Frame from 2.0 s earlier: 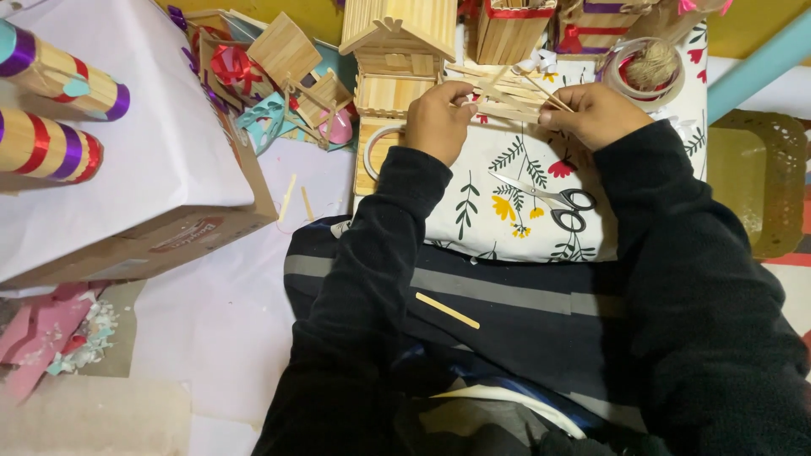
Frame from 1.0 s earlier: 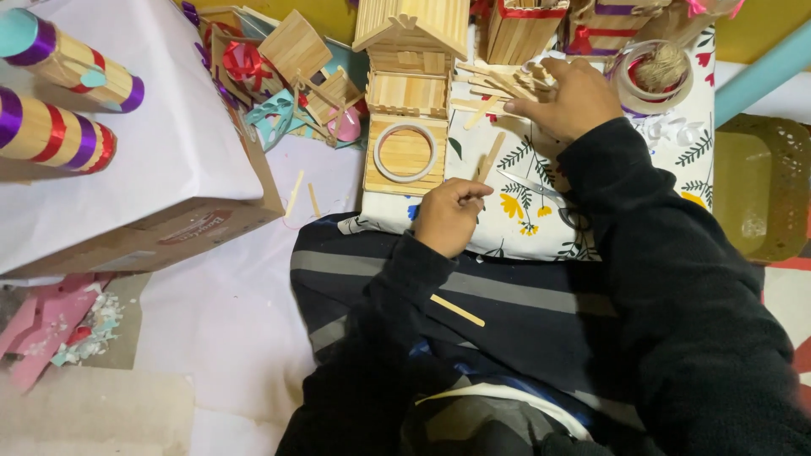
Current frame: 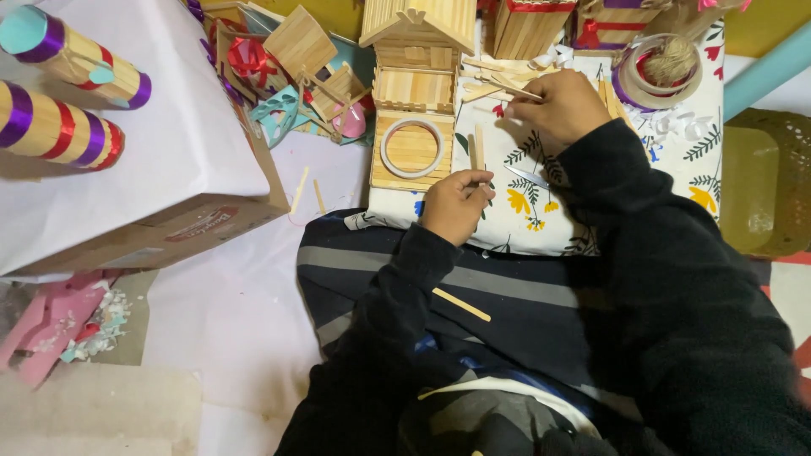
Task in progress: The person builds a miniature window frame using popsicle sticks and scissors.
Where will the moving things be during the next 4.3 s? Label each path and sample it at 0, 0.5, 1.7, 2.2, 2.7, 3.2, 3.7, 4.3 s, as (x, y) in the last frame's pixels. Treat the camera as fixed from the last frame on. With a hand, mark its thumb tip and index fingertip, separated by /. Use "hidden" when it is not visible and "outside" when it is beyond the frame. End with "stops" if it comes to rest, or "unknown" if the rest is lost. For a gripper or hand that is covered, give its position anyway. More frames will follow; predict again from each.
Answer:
black-handled scissors: (532, 179) (532, 179) (532, 179) (532, 179) (547, 187) (543, 141) (663, 177) (659, 188)
plain popsicle stick: (480, 152) (482, 157) (485, 168) stops
plain popsicle stick: (514, 89) (533, 147) (505, 196) (503, 184) (509, 195) (512, 192) (514, 193) (539, 176)
left hand: (480, 194)/(490, 180) (482, 197)/(488, 190) (494, 176)/(497, 185) (503, 182)/(505, 189) (504, 181)/(503, 189) (502, 183)/(502, 190) (505, 185)/(504, 191) (503, 203)/(492, 176)
right hand: (511, 111)/(520, 106) (547, 150)/(538, 153) (521, 197)/(516, 189) (512, 197)/(509, 194) (550, 198)/(547, 181) (537, 147)/(536, 131) (659, 182)/(668, 170) (545, 206)/(549, 194)

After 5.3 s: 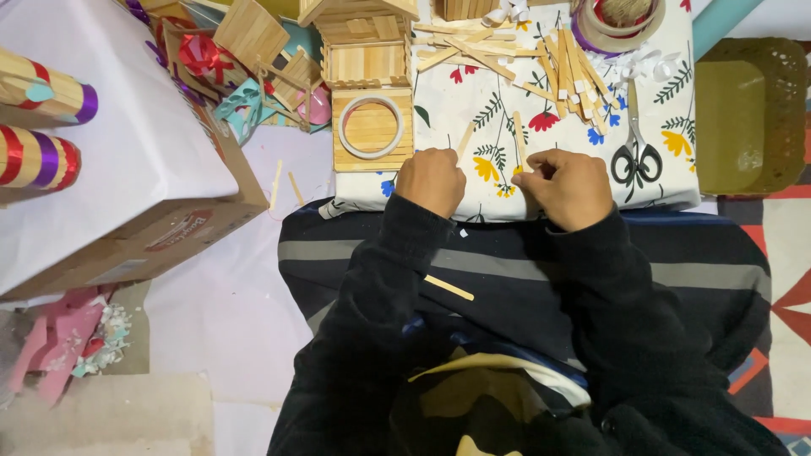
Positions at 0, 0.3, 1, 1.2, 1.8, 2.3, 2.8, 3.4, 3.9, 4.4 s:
popsicle stick with taped ends: hidden hidden hidden hidden hidden hidden (566, 66) (539, 106) (488, 202) (511, 234)
left hand: (451, 169)/(450, 168) (451, 164)/(451, 154) (450, 192)/(454, 172) (451, 190)/(457, 173) (451, 183)/(452, 170) (466, 196)/(460, 178) (463, 196)/(456, 176) (460, 160)/(462, 150) (477, 206)/(487, 205) (501, 236)/(506, 249)
right hand: (525, 179)/(535, 163) (528, 192)/(529, 172) (523, 193)/(517, 175) (521, 189)/(514, 172) (509, 182)/(508, 178) (591, 96)/(592, 97) (591, 94)/(595, 88) (553, 145)/(551, 139) (501, 217)/(496, 192) (521, 227)/(504, 228)

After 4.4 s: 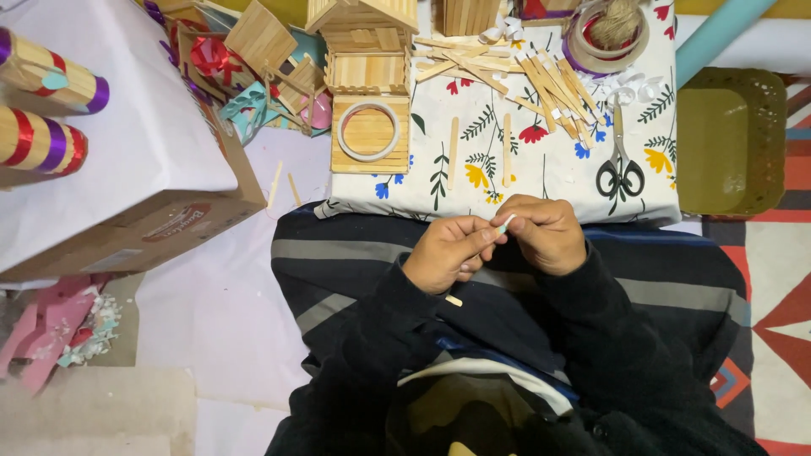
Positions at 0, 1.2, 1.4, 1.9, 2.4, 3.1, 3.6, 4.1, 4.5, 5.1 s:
popsicle stick with taped ends: (502, 228) (487, 221) (493, 217) (500, 214) (498, 212) (486, 238) (484, 237) (483, 241) (484, 242) (485, 203)
left hand: (492, 229)/(496, 242) (488, 211)/(495, 194) (497, 216)/(500, 197) (502, 219)/(504, 201) (502, 219)/(497, 198) (496, 217)/(501, 203) (490, 213)/(497, 200) (494, 215)/(500, 203) (495, 214)/(501, 203) (487, 186)/(502, 193)
right hand: (512, 221)/(496, 222) (509, 200)/(512, 193) (509, 200)/(511, 195) (514, 201)/(512, 197) (509, 206)/(510, 202) (514, 205)/(512, 209) (506, 204)/(513, 198) (515, 193)/(513, 201) (518, 193)/(517, 201) (577, 151)/(566, 145)

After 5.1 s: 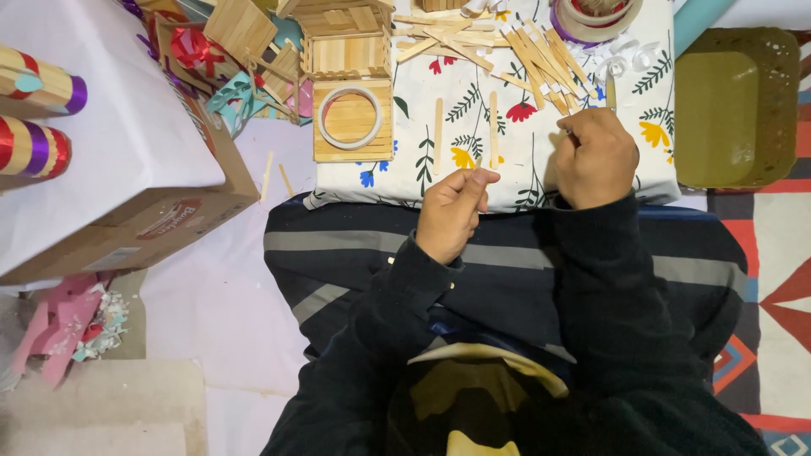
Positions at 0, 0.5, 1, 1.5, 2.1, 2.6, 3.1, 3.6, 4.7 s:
popsicle stick with taped ends: (476, 190) (476, 224) (473, 170) (484, 212) (489, 220) stops
left hand: (477, 172)/(495, 179) (469, 177)/(497, 225) (453, 172)/(447, 151) (481, 187)/(482, 175) (500, 196)/(502, 182) (498, 197)/(497, 182) (497, 201)/(493, 184) (502, 208)/(499, 192) (488, 202)/(492, 190)
right hand: (574, 130)/(562, 124) (505, 189)/(497, 182) (511, 189)/(510, 162) (498, 178)/(497, 171) (505, 181)/(506, 173) (503, 180)/(506, 173) (500, 184)/(504, 189) (505, 188)/(514, 200) (506, 172)/(507, 183)

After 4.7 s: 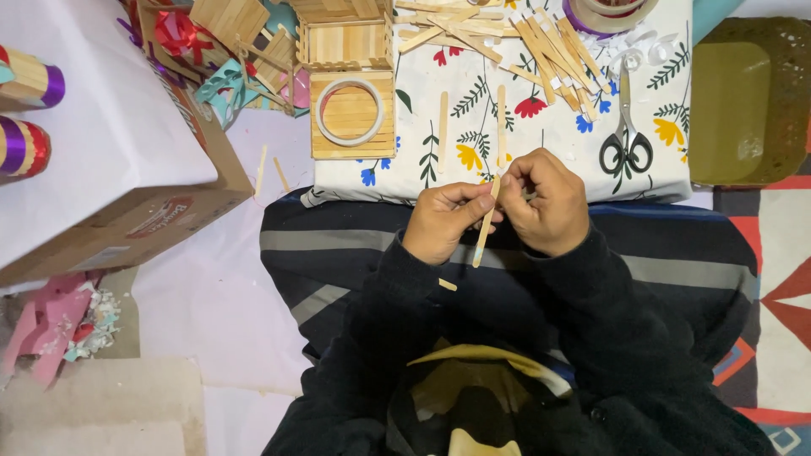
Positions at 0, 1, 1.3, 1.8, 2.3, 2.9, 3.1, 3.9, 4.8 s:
plain popsicle stick: (444, 130) (444, 130) (444, 130) (448, 107) (477, 191) (485, 207) (484, 207) (481, 206) (448, 203)
popsicle stick with taped ends: (487, 222) (475, 193) (514, 163) (513, 158) (526, 169) (522, 180) (521, 178) (512, 179) (501, 159)
left hand: (488, 200)/(492, 187) (476, 194)/(477, 180) (438, 162)/(438, 150) (450, 110)/(438, 96) (486, 174)/(488, 148) (495, 190)/(496, 162) (495, 192)/(497, 163) (490, 192)/(492, 167) (447, 164)/(445, 150)
right hand: (508, 171)/(509, 182) (490, 208)/(475, 196) (519, 171)/(510, 159) (518, 169)/(518, 161) (536, 169)/(537, 159) (533, 177)/(531, 171) (532, 176)/(531, 170) (523, 177)/(523, 173) (547, 171)/(557, 148)

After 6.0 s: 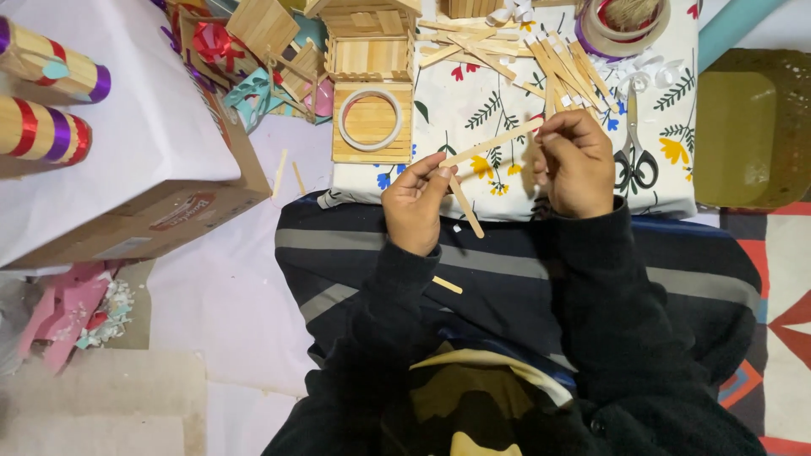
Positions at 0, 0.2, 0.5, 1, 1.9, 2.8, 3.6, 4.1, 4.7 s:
plain popsicle stick: (464, 203) (471, 206) (477, 204) (469, 259) (462, 246) (466, 250) (472, 246) (477, 116) (456, 138)
plain popsicle stick: (550, 101) (558, 106) (570, 105) (515, 145) (498, 179) (496, 181) (505, 183) (509, 196) (531, 183)
popsicle stick with taped ends: (492, 143) (503, 148) (505, 152) (488, 183) (479, 177) (478, 176) (475, 174) (455, 181) (475, 200)
left hand: (447, 171)/(440, 154) (459, 175)/(452, 156) (468, 184)/(459, 165) (489, 187)/(490, 167) (480, 174)/(476, 161) (483, 174)/(483, 168) (478, 166)/(478, 161) (444, 150)/(428, 131) (460, 167)/(449, 131)
right hand: (549, 137)/(549, 128) (549, 143)/(544, 134) (545, 137)/(542, 143) (504, 179)/(495, 184) (508, 183)/(492, 180) (512, 191)/(494, 179) (517, 184)/(504, 148) (543, 182)/(537, 165) (557, 151)/(566, 134)

